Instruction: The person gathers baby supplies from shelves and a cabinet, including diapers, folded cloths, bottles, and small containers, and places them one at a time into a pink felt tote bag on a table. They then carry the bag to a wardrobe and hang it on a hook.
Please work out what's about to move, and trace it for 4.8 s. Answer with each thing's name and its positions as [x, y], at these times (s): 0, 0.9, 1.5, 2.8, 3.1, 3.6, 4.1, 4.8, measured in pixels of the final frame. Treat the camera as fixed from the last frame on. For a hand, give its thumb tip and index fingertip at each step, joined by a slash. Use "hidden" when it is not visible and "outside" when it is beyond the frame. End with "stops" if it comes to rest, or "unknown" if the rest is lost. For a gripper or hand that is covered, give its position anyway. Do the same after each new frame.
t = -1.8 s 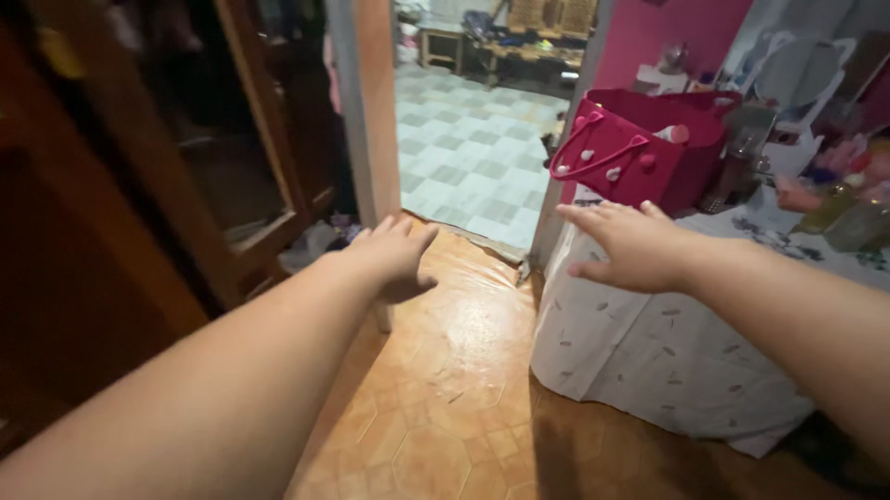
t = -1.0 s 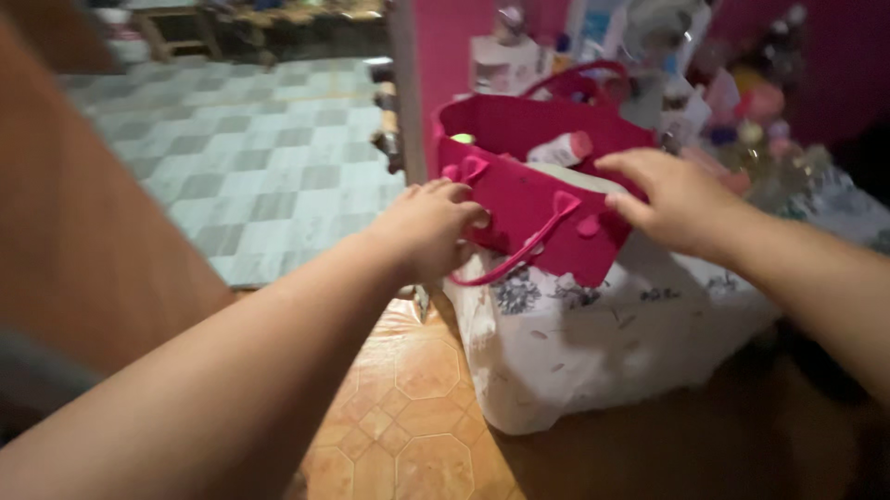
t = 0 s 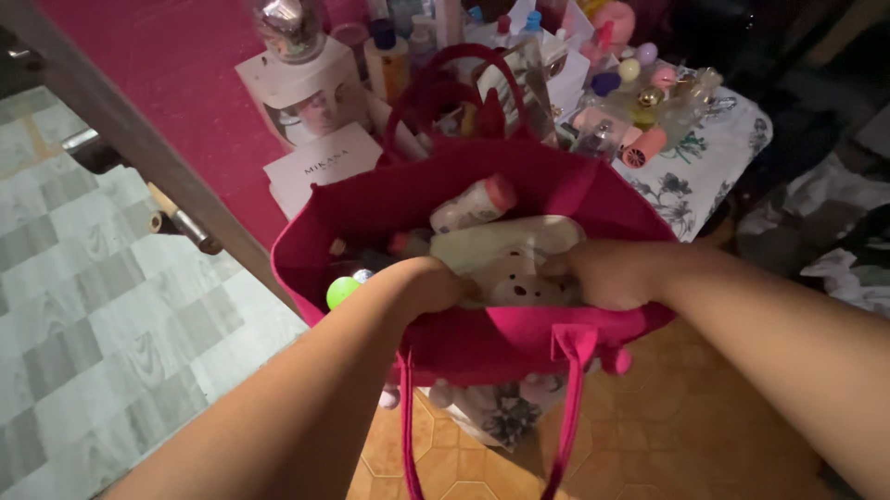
folded pale green bear towel: [508, 261] [549, 246] outside hidden hidden hidden outside outside
left hand: [483, 290]/[456, 298] [519, 192]/[550, 233] outside unknown
right hand: [575, 300]/[539, 273] [550, 293]/[548, 209] outside unknown

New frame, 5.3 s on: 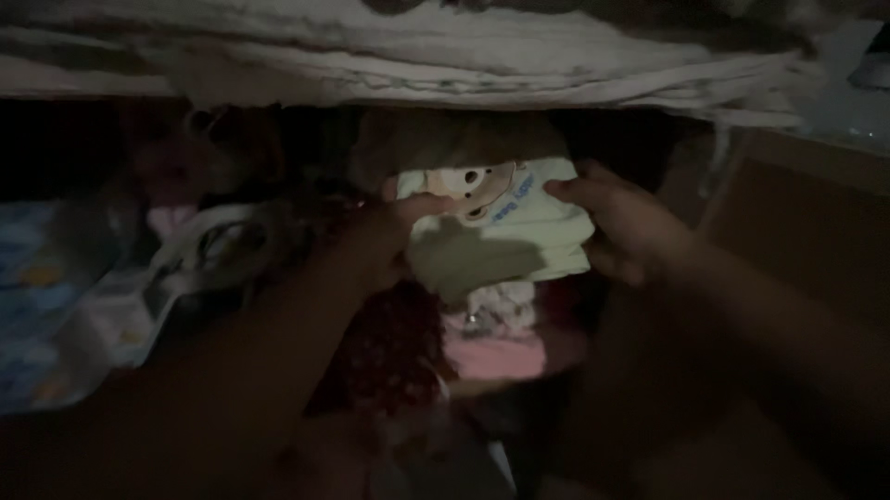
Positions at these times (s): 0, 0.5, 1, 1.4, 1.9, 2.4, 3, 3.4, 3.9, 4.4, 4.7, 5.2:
folded pale green bear towel: [494, 215] [494, 195] [511, 186] [461, 162] [461, 162] hidden hidden hidden hidden hidden hidden hidden
left hand: [445, 198]/[442, 188] [436, 124]/[428, 115] [470, 210]/[446, 182] [417, 249]/[378, 205] [170, 421]/[67, 352] unknown
right hand: [558, 185]/[549, 181] [557, 219]/[565, 215] [549, 220]/[570, 229] [471, 250]/[449, 222] [292, 392]/[251, 283] unknown

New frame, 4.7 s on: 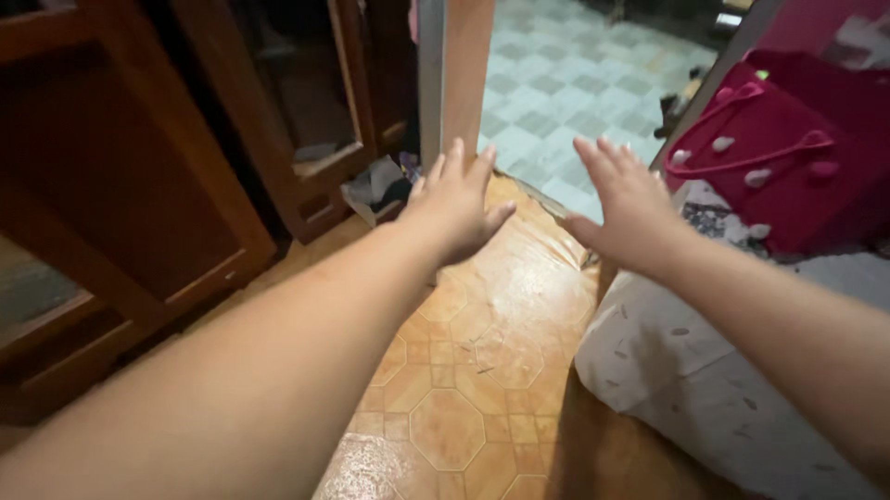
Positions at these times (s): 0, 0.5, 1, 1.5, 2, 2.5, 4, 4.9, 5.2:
pink felt tote bag: [793, 156] [793, 156] [793, 156] [840, 196] [850, 200] stops
clear alcohol bottle with green cap: hidden [772, 65] [772, 65] [772, 65] [785, 112] outside outside outside outside
left hand: [509, 212]/[485, 150] [583, 107]/[588, 59] [760, 183]/[814, 133] [718, 207]/[736, 198] [769, 158]/[791, 142] outside outside outside outside
right hand: [567, 222]/[580, 138] [643, 136]/[677, 70] [825, 207]/outside [773, 243]/[794, 224] [806, 177]/[828, 178] outside outside outside outside

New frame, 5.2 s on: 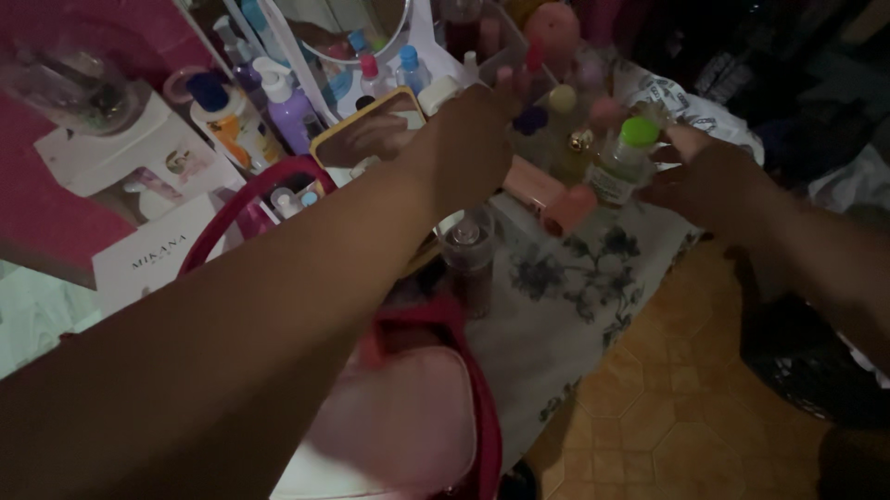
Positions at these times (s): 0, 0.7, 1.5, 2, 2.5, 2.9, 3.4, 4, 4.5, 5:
white powder bottle with pink cap: [373, 337] [373, 337] [417, 339] [355, 216] [367, 77] outside outside [431, 31] [431, 22] hidden
left hand: [486, 158]/[486, 145] [306, 232]/[326, 214] [393, 350]/[388, 296] [367, 216]/[402, 204] [337, 53]/[365, 63] [309, 83]/[312, 78] [377, 132]/[368, 91] [370, 147]/[365, 102] [284, 165]/[302, 123] [167, 321]/[198, 307]
right hand: [639, 198]/[648, 134] [448, 224]/[436, 189] [447, 393]/[434, 326] [410, 188]/[419, 144] [416, 5]/outside outside outside [428, 35]/outside outside [218, 263]/[185, 252]

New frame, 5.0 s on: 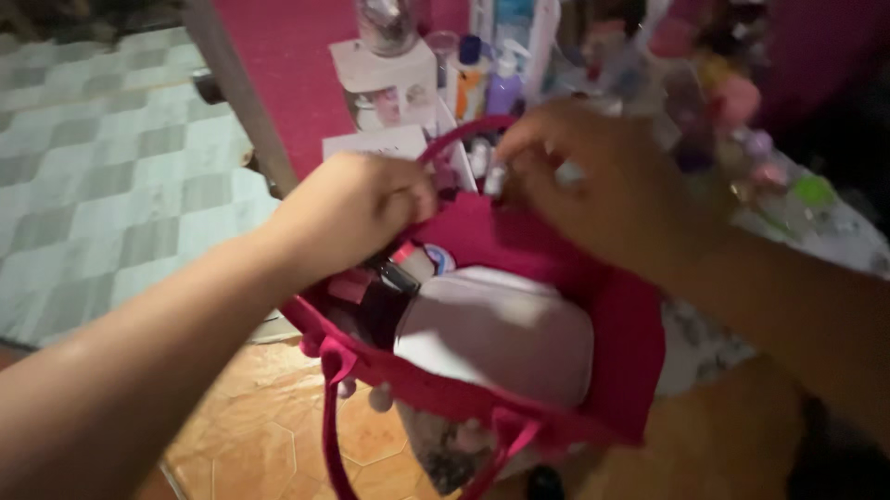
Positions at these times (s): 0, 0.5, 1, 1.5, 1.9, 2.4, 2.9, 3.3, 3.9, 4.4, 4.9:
pink felt tote bag: [487, 326] [484, 318] [489, 306] [491, 308] [493, 319] stops
green glass bottle with gold cap: [389, 274] [389, 274] [405, 259] [404, 250] [364, 209] [280, 210] [289, 229] [309, 193] [212, 259] [231, 242] [516, 203]
small cream bottle with red cap: [413, 260] [413, 260] [393, 227] [369, 187] [346, 148] [305, 173] [268, 195] [322, 152] [202, 226] [226, 203] [575, 147]
small baby oil bottle with blue cap: hidden hidden hidden hidden hidden [438, 282] [428, 272] [385, 175] [255, 230] [273, 206] [607, 189]
green and white cotton swab packet: hidden hidden hidden hidden hidden hidden hidden hidden hidden [446, 268] [723, 229]
left hand: [417, 198]/[432, 200] [399, 379]/[369, 382] [351, 251]/[352, 223] [362, 254]/[364, 225] [401, 135]/[424, 142] [273, 146]/[311, 148] [300, 177]/[337, 187] [312, 132]/[375, 145] [205, 208]/[251, 204] [233, 192]/[282, 174] [550, 148]/[608, 144]
right hand: [510, 160]/[499, 143] [453, 364]/[453, 351] [442, 297]/[438, 237] [427, 274]/[435, 246] [377, 181]/[376, 157] [443, 264]/[440, 240] [428, 271]/[430, 250] [412, 166]/[420, 153] [412, 348]/[398, 345] [447, 260]/[447, 220] [776, 215]/[741, 177]

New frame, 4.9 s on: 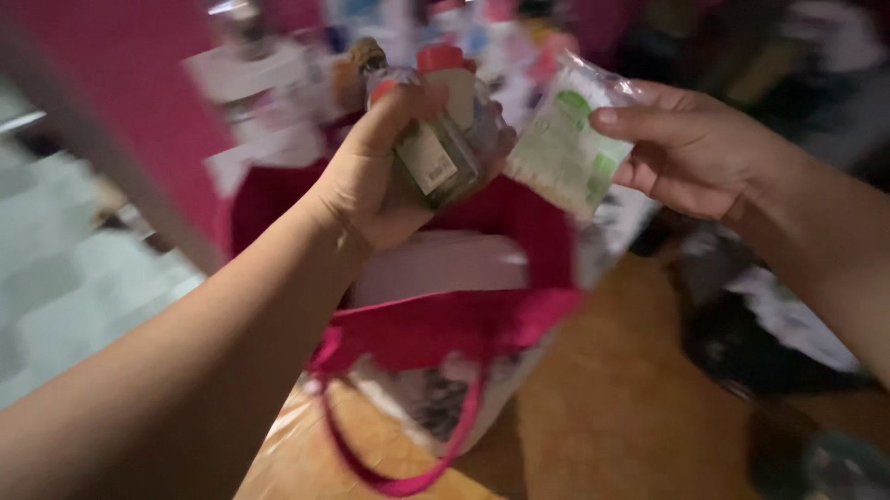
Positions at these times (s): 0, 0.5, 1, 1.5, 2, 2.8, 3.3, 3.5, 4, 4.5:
green glass bottle with gold cap: [420, 139] [889, 236] outside hidden hidden hidden hidden hidden hidden hidden
small cream bottle with red cap: [451, 86] outside hidden hidden hidden hidden hidden hidden hidden hidden
small baby oil bottle with blue cap: [484, 118] outside hidden hidden hidden hidden hidden hidden hidden hidden
green and white cotton swab packet: [573, 139] outside hidden hidden hidden hidden hidden hidden hidden hidden
left hand: [431, 96]/[473, 88] outside unknown
right hand: [602, 116]/[573, 98] outside unknown

